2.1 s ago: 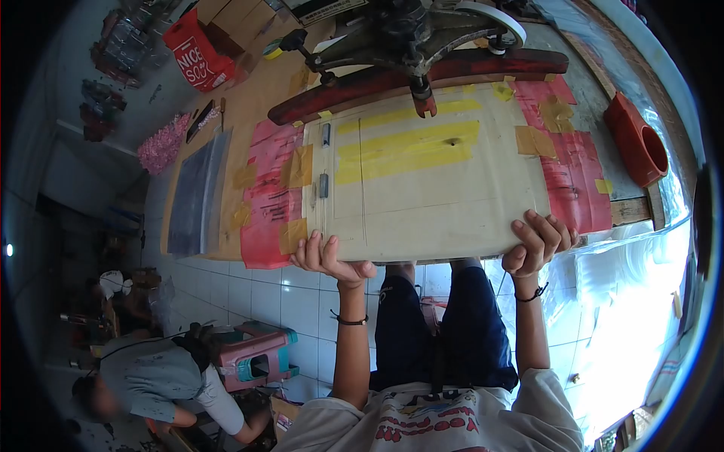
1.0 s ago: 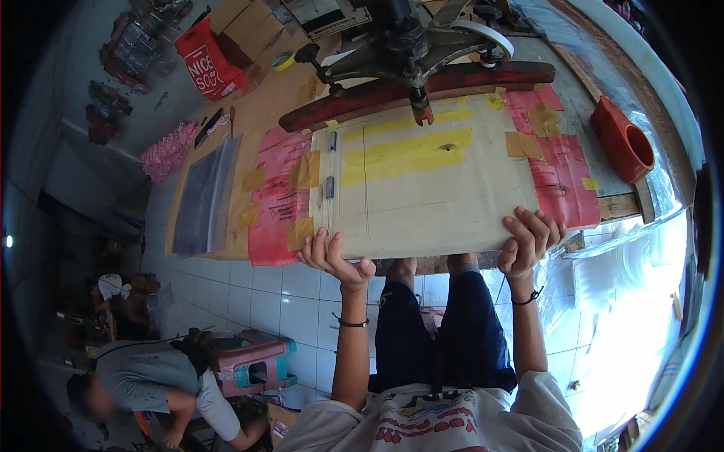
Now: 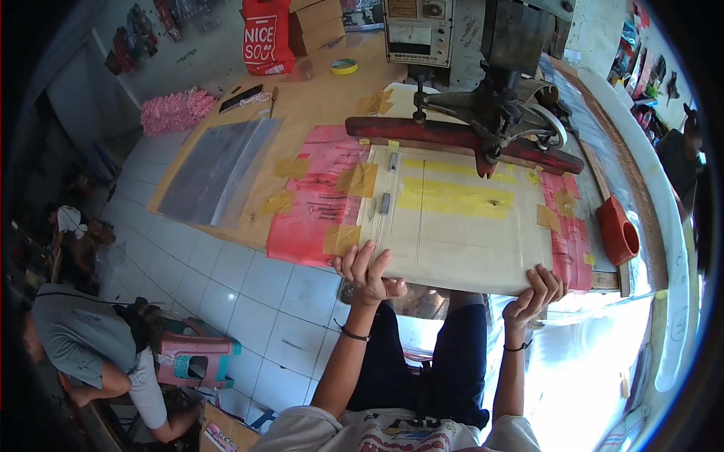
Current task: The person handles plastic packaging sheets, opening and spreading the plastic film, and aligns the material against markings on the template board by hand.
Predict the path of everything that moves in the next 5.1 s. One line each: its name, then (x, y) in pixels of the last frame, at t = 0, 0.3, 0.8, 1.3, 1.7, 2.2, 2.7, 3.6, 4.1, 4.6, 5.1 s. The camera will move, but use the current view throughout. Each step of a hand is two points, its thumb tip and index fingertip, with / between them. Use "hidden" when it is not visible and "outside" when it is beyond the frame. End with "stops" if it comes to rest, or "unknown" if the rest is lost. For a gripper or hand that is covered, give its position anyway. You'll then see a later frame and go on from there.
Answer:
clear plastic sheet: (455, 231) (458, 236) (460, 232) (459, 238) (457, 240) (473, 263) (503, 280) (526, 337) (518, 344) stops
left hand: (401, 279)/(387, 250) (403, 277)/(387, 251) (439, 201)/(435, 171) (435, 193)/(430, 177) (413, 163)/(407, 160) (437, 226)/(433, 189) (427, 238)/(430, 210) (241, 193)/(227, 182) (229, 201)/(231, 185) (245, 191)/(236, 192) (210, 178)/(217, 178)
right hand: (529, 289)/(530, 272) (540, 277)/(542, 268) (503, 209)/(503, 183) (495, 219)/(498, 185) (489, 245)/(495, 205) (538, 269)/(537, 241) (551, 256)/(555, 248) (554, 347)/(555, 344) (549, 341)/(549, 338) (484, 386)/(485, 382) (476, 377)/(472, 373)

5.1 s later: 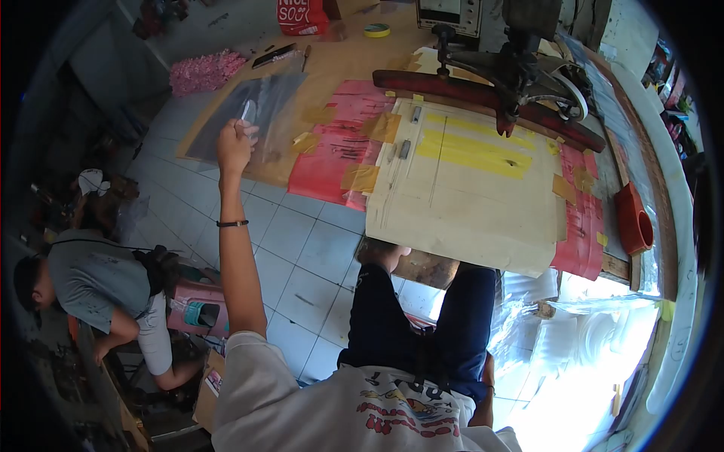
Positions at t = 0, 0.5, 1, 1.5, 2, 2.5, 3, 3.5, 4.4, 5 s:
clear plastic sheet: (255, 113) (250, 114) (252, 111) (254, 113) (253, 113) (253, 112) (253, 113) (254, 114) (252, 116) (96, 149)
left hand: (240, 120)/(247, 121) (247, 124)/(248, 129) (265, 136)/(252, 132) (261, 138)/(254, 133) (262, 139)/(253, 132) (262, 137)/(253, 130) (262, 135)/(257, 131) (263, 136)/(254, 132) (237, 126)/(243, 126) (106, 122)/(110, 116)
right hand: (478, 353)/(475, 348) (489, 296)/(485, 289) (385, 293)/(382, 286) (402, 291)/(401, 286) (404, 297)/(403, 290) (407, 298)/(406, 292) (408, 299)/(408, 291) (408, 299)/(408, 290) (259, 187)/(251, 151) (262, 176)/(250, 147)

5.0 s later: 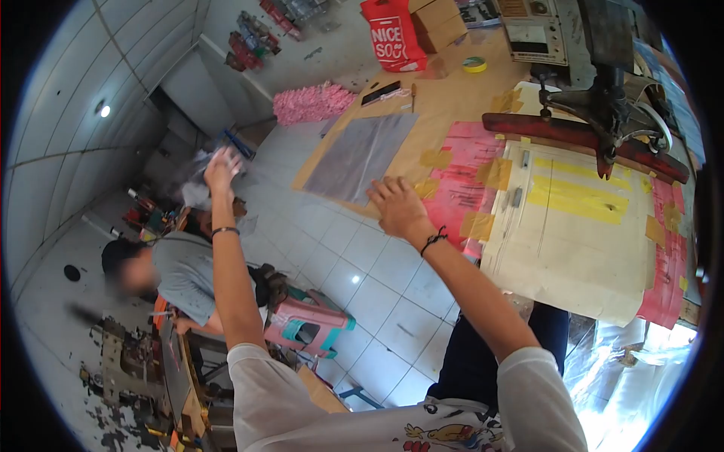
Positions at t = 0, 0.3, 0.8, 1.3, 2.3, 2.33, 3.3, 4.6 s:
clear plastic sheet: (209, 175) (261, 146) (456, 312) (516, 330) (518, 355) (517, 349) (561, 328) (524, 326)
left hand: (221, 154)/(224, 148) (285, 117)/(299, 107) (489, 289)/(520, 222) (560, 273)/(573, 261) (550, 343)/(535, 334) (546, 341)/(531, 332) (604, 284)/(600, 291) (573, 250)/(565, 258)
right hand: (382, 216)/(370, 188) (380, 222)/(370, 194) (501, 294)/(528, 244) (571, 284)/(595, 250) (534, 350)/(538, 336) (529, 352)/(534, 338) (610, 276)/(630, 249) (568, 257)/(580, 235)

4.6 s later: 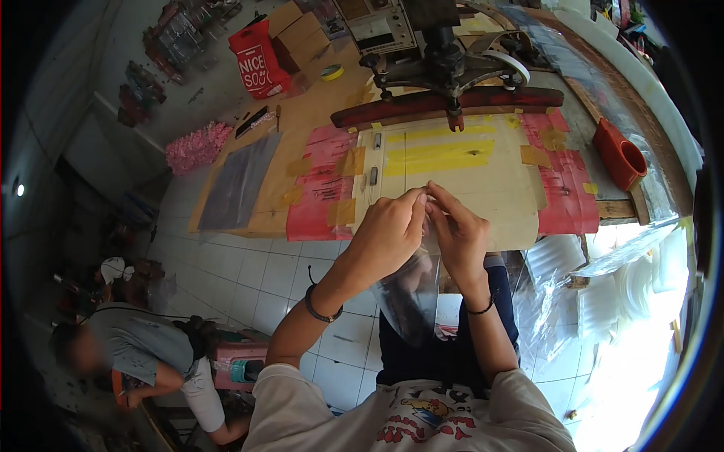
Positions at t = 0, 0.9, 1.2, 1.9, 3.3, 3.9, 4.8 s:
clear plastic sheet: (407, 282) (397, 289) (316, 295) (360, 283) (287, 268) (329, 303) (351, 332)
left hand: (424, 198)/(424, 209) (375, 224)/(388, 212) (278, 216)/(283, 202) (365, 225)/(367, 213) (198, 198)/(207, 197) (299, 245)/(316, 251) (265, 278)/(270, 287)
right hand: (429, 207)/(432, 184) (391, 237)/(389, 228) (392, 255)/(395, 251) (370, 285)/(377, 235) (505, 199)/(495, 197) (338, 296)/(335, 257) (329, 298)/(324, 281)

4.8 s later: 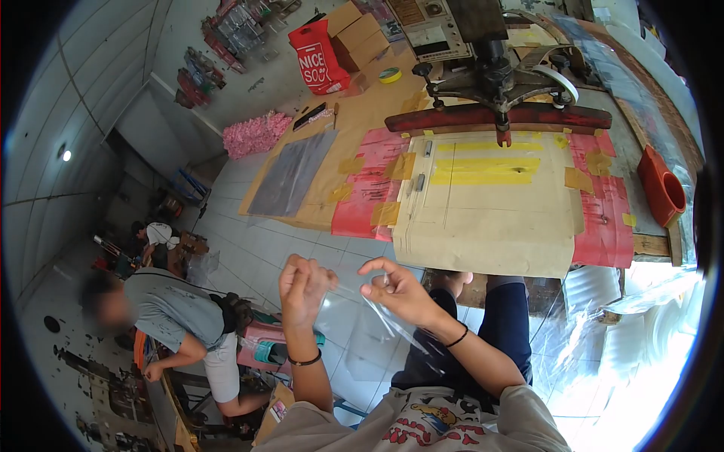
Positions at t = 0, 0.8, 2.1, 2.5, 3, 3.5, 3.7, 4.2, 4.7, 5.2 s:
clear plastic sheet: (373, 328) (260, 140) (511, 321) (484, 264) (503, 236) (503, 230) (502, 236) (502, 246) (494, 233) (491, 216)
clear plastic sheet: (396, 330) (616, 209) hidden hidden hidden hidden hidden hidden hidden hidden
left hand: (303, 265)/(306, 274) (236, 175)/(239, 169) (486, 292)/(512, 255) (446, 205)/(449, 203) (517, 256)/(536, 215) (526, 218)/(527, 179) (531, 211)/(526, 174) (513, 229)/(486, 197) (495, 210)/(492, 167) (490, 190)/(492, 154)
right hand: (359, 293)/(358, 276) (660, 284)/(668, 277) (551, 296)/(560, 293) (533, 225)/(546, 216) (555, 202)/(565, 179) (553, 240)/(576, 193) (567, 263)/(589, 211) (589, 238)/(597, 206) (578, 167)/(583, 147) (538, 184)/(536, 155)

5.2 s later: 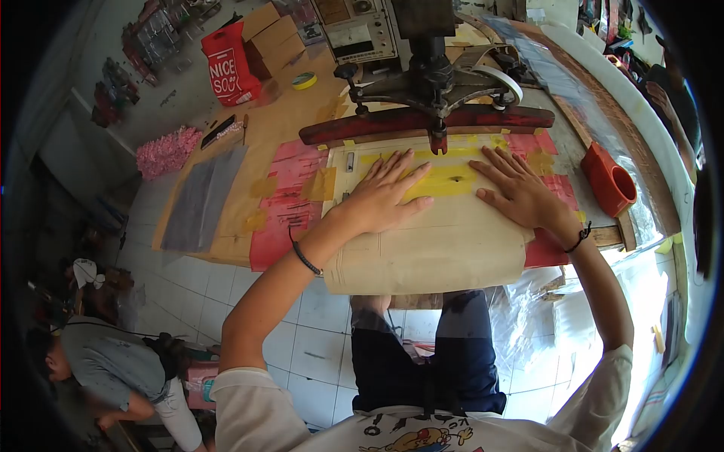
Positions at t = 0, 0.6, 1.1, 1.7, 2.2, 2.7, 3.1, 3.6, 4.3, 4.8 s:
clear plastic sheet: (430, 232) (433, 217) (427, 216) (433, 215) (431, 219) (422, 222) (421, 230) (420, 233) (422, 228) (423, 224)
left hand: (427, 204)/(425, 163) (411, 225)/(420, 171) (393, 221)/(412, 171) (401, 213)/(412, 163) (399, 209)/(403, 161) (397, 212)/(398, 156) (391, 196)/(375, 147) (387, 200)/(363, 145) (386, 191)/(369, 152) (386, 180)/(368, 146)
right hand: (482, 193)/(475, 161) (484, 167)/(485, 142) (472, 163)/(480, 143) (493, 163)/(503, 148) (498, 154)/(504, 148) (508, 137)/(512, 132) (515, 152)/(518, 160) (519, 143)/(519, 147) (508, 149)/(513, 158) (503, 149)/(516, 162)

